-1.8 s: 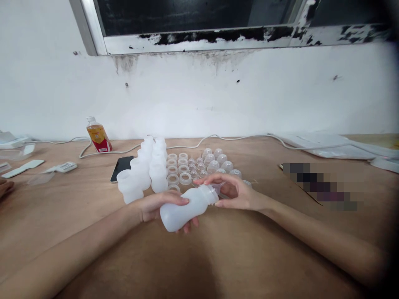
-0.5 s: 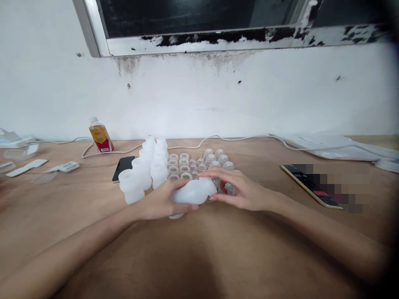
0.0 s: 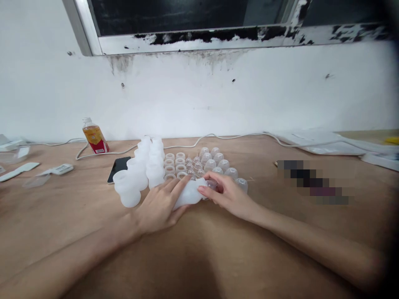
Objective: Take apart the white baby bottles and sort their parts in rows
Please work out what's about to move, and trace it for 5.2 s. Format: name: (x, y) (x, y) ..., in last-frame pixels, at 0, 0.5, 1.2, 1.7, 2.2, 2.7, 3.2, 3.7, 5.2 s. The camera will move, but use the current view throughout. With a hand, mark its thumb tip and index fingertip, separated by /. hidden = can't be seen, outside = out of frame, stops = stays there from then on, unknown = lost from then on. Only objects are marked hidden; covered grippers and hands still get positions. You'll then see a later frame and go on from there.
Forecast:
white baby bottle: (188, 194) (184, 185) (176, 176) (182, 180) (180, 193) (182, 199) (185, 197) (187, 185) (236, 148)
screw ring with nipple: (204, 187) (200, 176) (187, 164) (194, 169) (197, 174) (200, 177) (200, 181) (201, 173) (241, 135)
clear dome cap: hidden (223, 187) (209, 152) (206, 163) (208, 169) (209, 172) (208, 176) (209, 169) (243, 131)
left hand: (189, 206)/(193, 176) (188, 196)/(186, 169) (185, 181)/(182, 172) (188, 187)/(186, 176) (190, 189)/(192, 186) (191, 192)/(194, 196) (195, 198)/(193, 194) (195, 195)/(191, 181) (198, 240)/(207, 229)
right hand: (199, 189)/(202, 187) (239, 178)/(235, 166) (221, 149)/(214, 143) (214, 163)/(209, 155) (210, 176)/(204, 161) (209, 182)/(202, 166) (206, 185)/(200, 169) (203, 185)/(199, 163) (232, 142)/(255, 125)

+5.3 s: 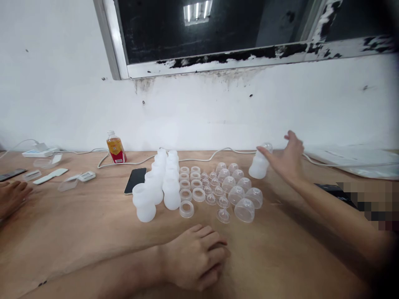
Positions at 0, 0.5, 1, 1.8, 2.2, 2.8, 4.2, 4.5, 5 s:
translucent screw ring: (186, 209) (186, 209) (196, 210) (201, 215) (202, 209) (201, 210) (205, 209) stops
clear silicone nipple: (223, 215) (223, 215) (223, 215) (218, 212) (221, 210) (218, 206) (207, 209) stops
left hand: (220, 273)/(229, 260) (220, 271)/(226, 261) (198, 231)/(202, 223) (200, 224)/(204, 205) (200, 219)/(200, 199) (201, 219)/(202, 201) (203, 218)/(205, 201) (206, 219)/(208, 203) (202, 209)/(201, 209)
right hand: (258, 148)/(284, 130) (214, 233)/(199, 229) (219, 214)/(217, 204) (217, 217)/(213, 209) (219, 214)/(212, 205) (219, 212)/(209, 199) (202, 218)/(201, 198) (208, 206)/(202, 203) (208, 211)/(200, 207)

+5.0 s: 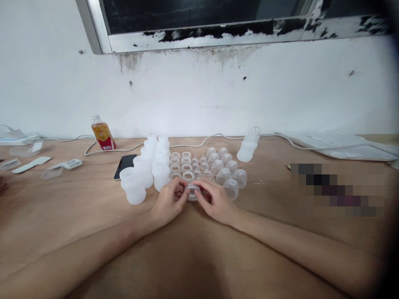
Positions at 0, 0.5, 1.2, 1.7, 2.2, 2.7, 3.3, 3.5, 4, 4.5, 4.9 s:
left hand: (190, 190)/(190, 190) (191, 193)/(190, 188) (188, 194)/(189, 190) (187, 197)/(190, 191) (186, 197)/(189, 193) (192, 191)/(194, 186) (191, 194)/(192, 193) (191, 190)/(192, 188) (189, 191)/(190, 189) (189, 194)/(189, 194) (191, 195)/(191, 189)

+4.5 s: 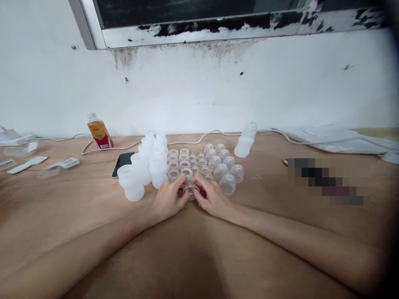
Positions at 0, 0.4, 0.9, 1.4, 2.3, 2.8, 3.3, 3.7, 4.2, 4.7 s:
translucent screw ring: (191, 191) (192, 187) (191, 185) (192, 185) (193, 181) (198, 174) (197, 173) (199, 170) (204, 176) (205, 178)
clear silicone nipple: (191, 192) (192, 188) (191, 186) (192, 185) (194, 181) (201, 174) (201, 171) (205, 170) (210, 173) (211, 176)
white baby bottle: (158, 174) (158, 174) (158, 174) (158, 174) (160, 175) (177, 177) (179, 177) (182, 177) (186, 191) (187, 184)
left hand: (187, 190)/(187, 189) (189, 191)/(189, 185) (189, 189)/(189, 184) (188, 189)/(189, 185) (159, 167)/(161, 158) (180, 175)/(174, 162) (184, 184)/(179, 172) (189, 186)/(185, 173) (192, 189)/(195, 188) (193, 192)/(195, 173)
right hand: (194, 189)/(191, 188) (195, 187)/(189, 181) (194, 188)/(189, 180) (194, 188)/(189, 180) (194, 180)/(189, 174) (205, 170)/(200, 167) (204, 174)/(202, 162) (201, 175)/(205, 166) (208, 182)/(199, 169) (203, 175)/(204, 182)

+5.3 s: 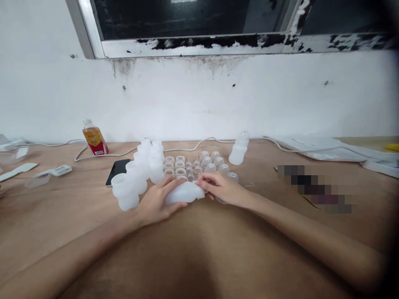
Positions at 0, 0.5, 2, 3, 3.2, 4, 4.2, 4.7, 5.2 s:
translucent screw ring: (199, 189) (198, 189) (184, 174) (189, 176) (191, 180) (197, 184) (198, 183) (260, 153) (258, 152)
clear silicone nipple: (204, 188) (205, 187) (188, 169) (194, 172) (196, 175) (204, 180) (206, 179) hidden hidden
white baby bottle: (183, 194) (181, 194) (174, 184) (176, 185) (177, 189) (175, 201) (176, 202) (254, 166) (251, 165)
clear dome cap: (222, 198) hidden (201, 175) (201, 170) (200, 172) (205, 179) (207, 178) (264, 147) (261, 146)
left hand: (186, 202)/(188, 179) (186, 202)/(187, 181) (179, 188)/(175, 178) (182, 193)/(180, 178) (183, 196)/(182, 181) (179, 190)/(188, 197) (182, 191)/(190, 197) (191, 203)/(189, 198) (191, 208)/(191, 202)
right hand: (197, 181)/(196, 187) (198, 195)/(193, 183) (208, 177)/(205, 170) (202, 176)/(197, 164) (202, 178)/(194, 165) (199, 194)/(192, 176) (199, 196)/(194, 175) (251, 149)/(262, 141) unknown

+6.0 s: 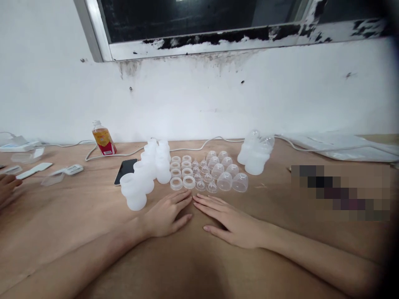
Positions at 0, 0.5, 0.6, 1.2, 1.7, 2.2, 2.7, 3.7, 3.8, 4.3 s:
translucent screw ring: (189, 182) (189, 182) (189, 182) (189, 194) (185, 189) (181, 185) (183, 186) (190, 186) (190, 185) (193, 188)
clear silicone nipple: (212, 187) (212, 187) (212, 187) (212, 193) (210, 202) (202, 203) (212, 194) (200, 182) (198, 183) (197, 187)
left hand: (191, 218)/(196, 197) (191, 217)/(196, 199) (190, 214)/(194, 201) (192, 203)/(194, 189) (187, 196)/(188, 179) (184, 192)/(180, 178) (185, 195)/(181, 182) (194, 194)/(188, 182) (194, 195)/(188, 184) (197, 198)/(192, 186)
right hand: (207, 231)/(194, 203) (207, 229)/(194, 205) (207, 217)/(197, 203) (212, 188)/(208, 190) (208, 201)/(199, 194) (205, 208)/(195, 199) (210, 200)/(203, 195) (200, 186)/(197, 173) (198, 189)/(195, 179) (198, 191)/(194, 183)

